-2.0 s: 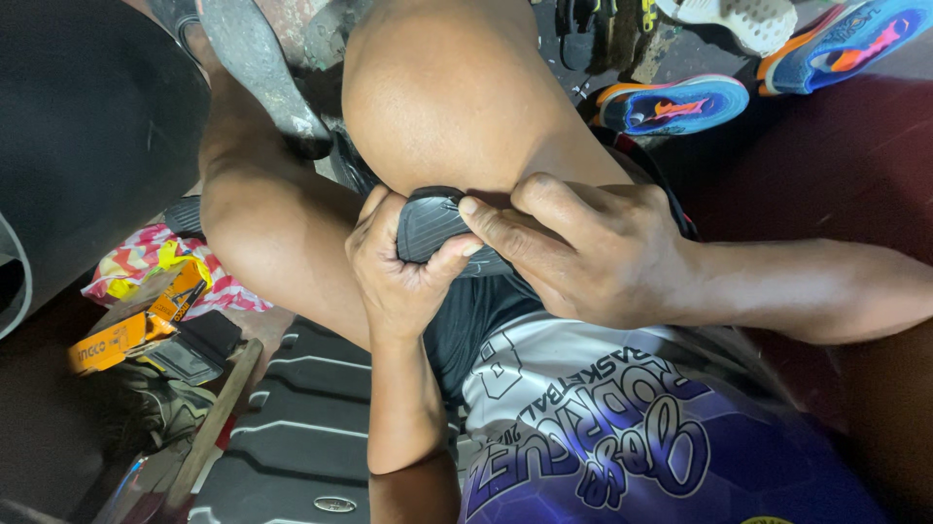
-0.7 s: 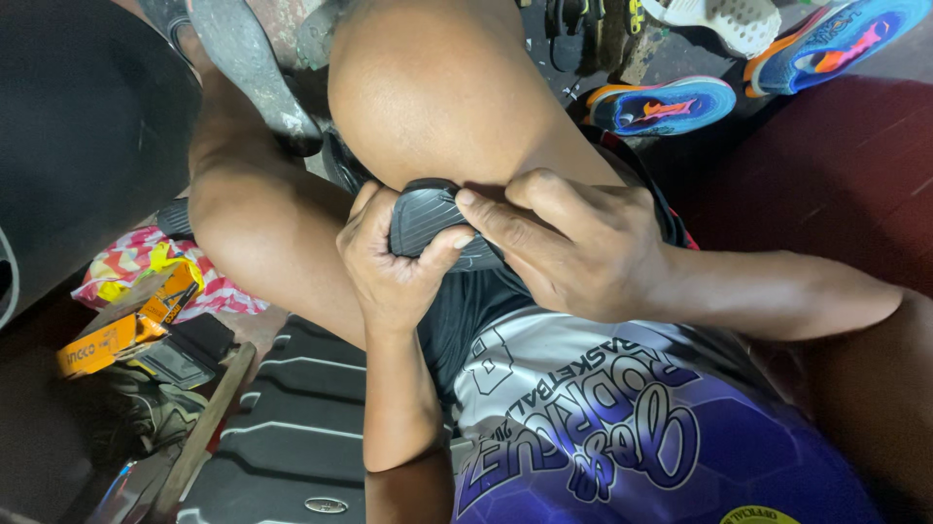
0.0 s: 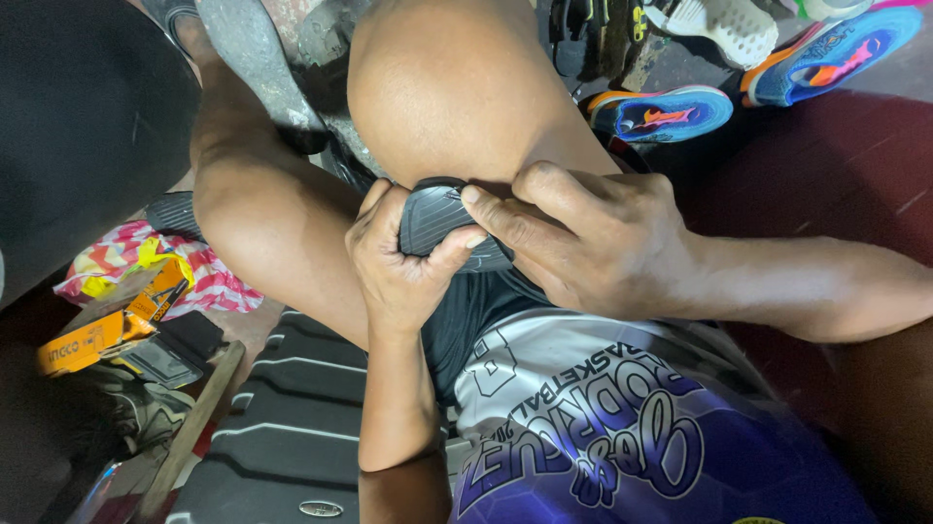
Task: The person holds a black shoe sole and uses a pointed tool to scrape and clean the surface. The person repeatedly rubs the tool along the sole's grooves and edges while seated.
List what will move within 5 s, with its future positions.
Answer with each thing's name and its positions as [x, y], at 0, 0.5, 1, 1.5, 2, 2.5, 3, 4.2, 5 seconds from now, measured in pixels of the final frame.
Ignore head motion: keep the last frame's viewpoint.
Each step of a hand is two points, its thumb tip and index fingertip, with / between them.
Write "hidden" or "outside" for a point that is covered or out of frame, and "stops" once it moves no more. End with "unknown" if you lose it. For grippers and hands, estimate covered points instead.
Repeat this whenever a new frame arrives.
black shoe with ribbed sole: [440, 221] [440, 222] [467, 231] [463, 233] [460, 236] [458, 239] [475, 241] stops
left hand: [493, 231]/[441, 205] [496, 231]/[440, 206] [512, 246]/[460, 215] [510, 243]/[466, 208] [510, 247]/[469, 206] [510, 247]/[469, 207] [525, 254]/[471, 224] [525, 253]/[475, 216] [525, 261]/[481, 219]
right hand: [513, 229]/[472, 195] [505, 225]/[464, 194] [546, 238]/[503, 215] [525, 233]/[491, 214] [516, 244]/[486, 218] [526, 252]/[476, 217] [553, 239]/[502, 221] [550, 235]/[491, 225] [530, 227]/[494, 226]

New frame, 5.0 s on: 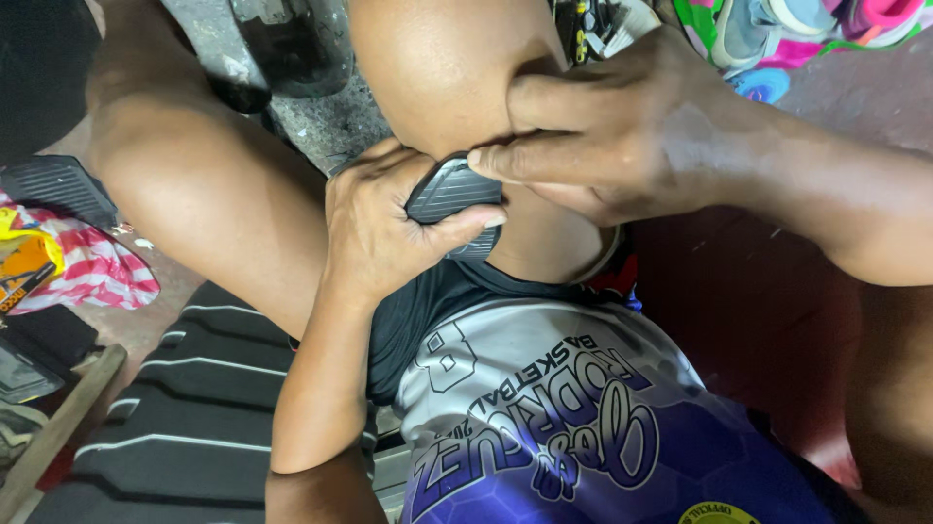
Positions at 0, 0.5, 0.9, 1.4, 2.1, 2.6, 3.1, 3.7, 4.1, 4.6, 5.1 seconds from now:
black shoe with ribbed sole: [456, 195] [455, 202] [479, 242] [458, 167] [333, 191] [333, 177] [341, 188] [343, 187] [349, 181] [345, 190] [335, 194]
pointed tool with wooden handle: hidden hidden hidden [560, 137] hidden hidden hidden [545, 140] [527, 151] [559, 37] [512, 175]
left hand: [504, 216]/[461, 173] [501, 216]/[457, 175] [528, 265]/[451, 231] [514, 194]/[419, 186] [369, 225]/[384, 220] [387, 197]/[365, 169] [401, 196]/[364, 164] [393, 209]/[372, 175] [403, 207]/[385, 168] [387, 212]/[375, 182] [374, 223]/[365, 197]
right hand: [523, 166]/[492, 157] [513, 173]/[485, 164] [559, 232]/[525, 215] [541, 138]/[521, 110] [484, 165]/[454, 135] [492, 153]/[475, 112] [499, 156]/[478, 111] [547, 147]/[528, 107] [483, 164]/[502, 103] [524, 78]/outside [510, 191]/[490, 143]

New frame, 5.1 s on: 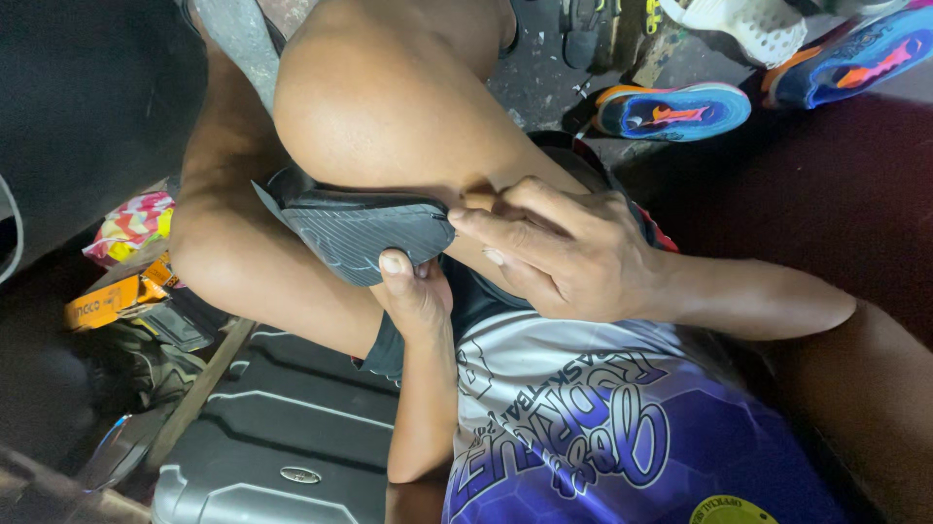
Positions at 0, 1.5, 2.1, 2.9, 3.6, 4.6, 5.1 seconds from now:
black shoe with ribbed sole: [359, 233] [376, 282] [390, 283] [390, 259] [392, 256] [381, 250] [395, 258]
pointed tool with wooden handle: [493, 240] [458, 181] [400, 192] [459, 284] [460, 270] [410, 230] [459, 267]
left hand: [391, 263]/[392, 226] [532, 363]/[529, 316] [388, 275]/[353, 219] [366, 244]/[324, 198] [358, 223]/[320, 176] [358, 220]/[329, 178] [359, 228]/[337, 188]
right hand: [496, 252]/[462, 216] [414, 261]/[417, 205] [410, 219]/[374, 186] [470, 291]/[435, 259] [476, 287]/[442, 249] [453, 263]/[419, 238] [481, 290]/[434, 254]

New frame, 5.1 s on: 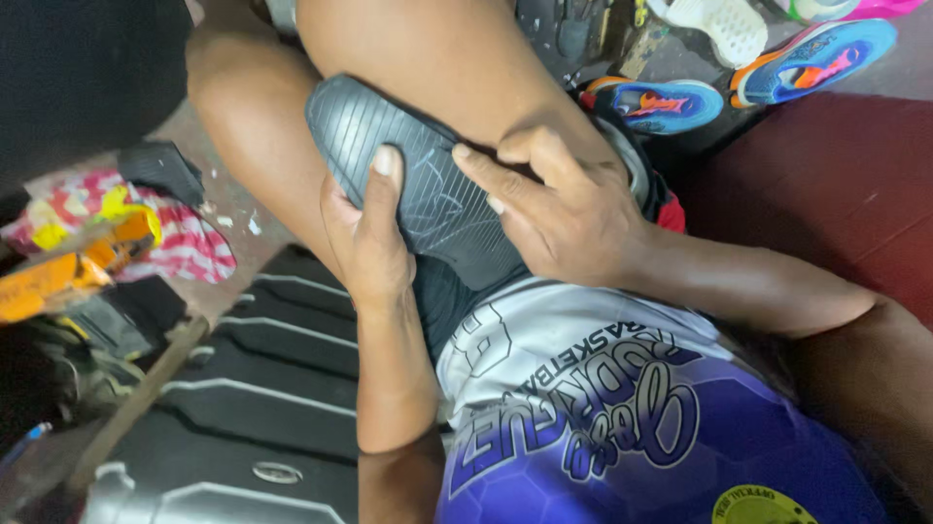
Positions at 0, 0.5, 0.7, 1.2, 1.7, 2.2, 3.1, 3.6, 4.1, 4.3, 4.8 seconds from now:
pointed tool with wooden handle: [485, 186] [457, 145] [448, 138] [439, 127] [444, 140] [441, 137] [440, 130] [490, 151] [487, 154] [481, 154] [445, 138]
left hand: [379, 140]/[355, 101] [380, 151]/[367, 120] [386, 153]/[381, 128] [382, 149]/[366, 117] [378, 150]/[357, 112] [397, 162]/[364, 121] [403, 162]/[389, 125] [396, 157]/[398, 126] [391, 155]/[393, 122] [391, 153]/[379, 110] [395, 159]/[378, 121]
right hand: [503, 218]/[464, 165] [491, 189]/[469, 154] [488, 183]/[463, 144] [477, 170]/[451, 134] [484, 184]/[458, 146] [480, 178]/[454, 141] [481, 169]/[454, 135] [501, 161]/[464, 136] [513, 165]/[457, 130] [490, 175]/[460, 133] [482, 181]/[459, 142]

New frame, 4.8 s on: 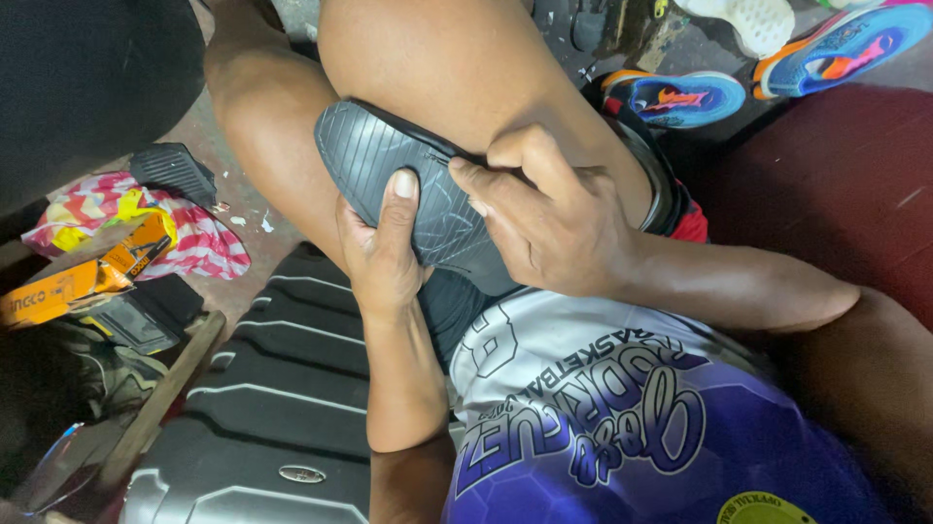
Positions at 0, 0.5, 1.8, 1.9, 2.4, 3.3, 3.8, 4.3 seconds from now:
pointed tool with wooden handle: [445, 163] [484, 174] [493, 187] [512, 165] [423, 185] [476, 190] [448, 166] [440, 161]
left hand: [397, 181]/[381, 139] [396, 181]/[394, 145] [406, 187]/[362, 128] [408, 189]/[363, 130] [409, 179]/[355, 117] [416, 193]/[366, 131] [408, 178]/[349, 116] [414, 185]/[359, 123]
right hand: [483, 203]/[458, 167] [495, 178]/[463, 165] [490, 204]/[469, 156] [485, 189]/[476, 140] [454, 183]/[411, 154] [490, 208]/[462, 168] [493, 217]/[465, 172] [483, 210]/[453, 164]

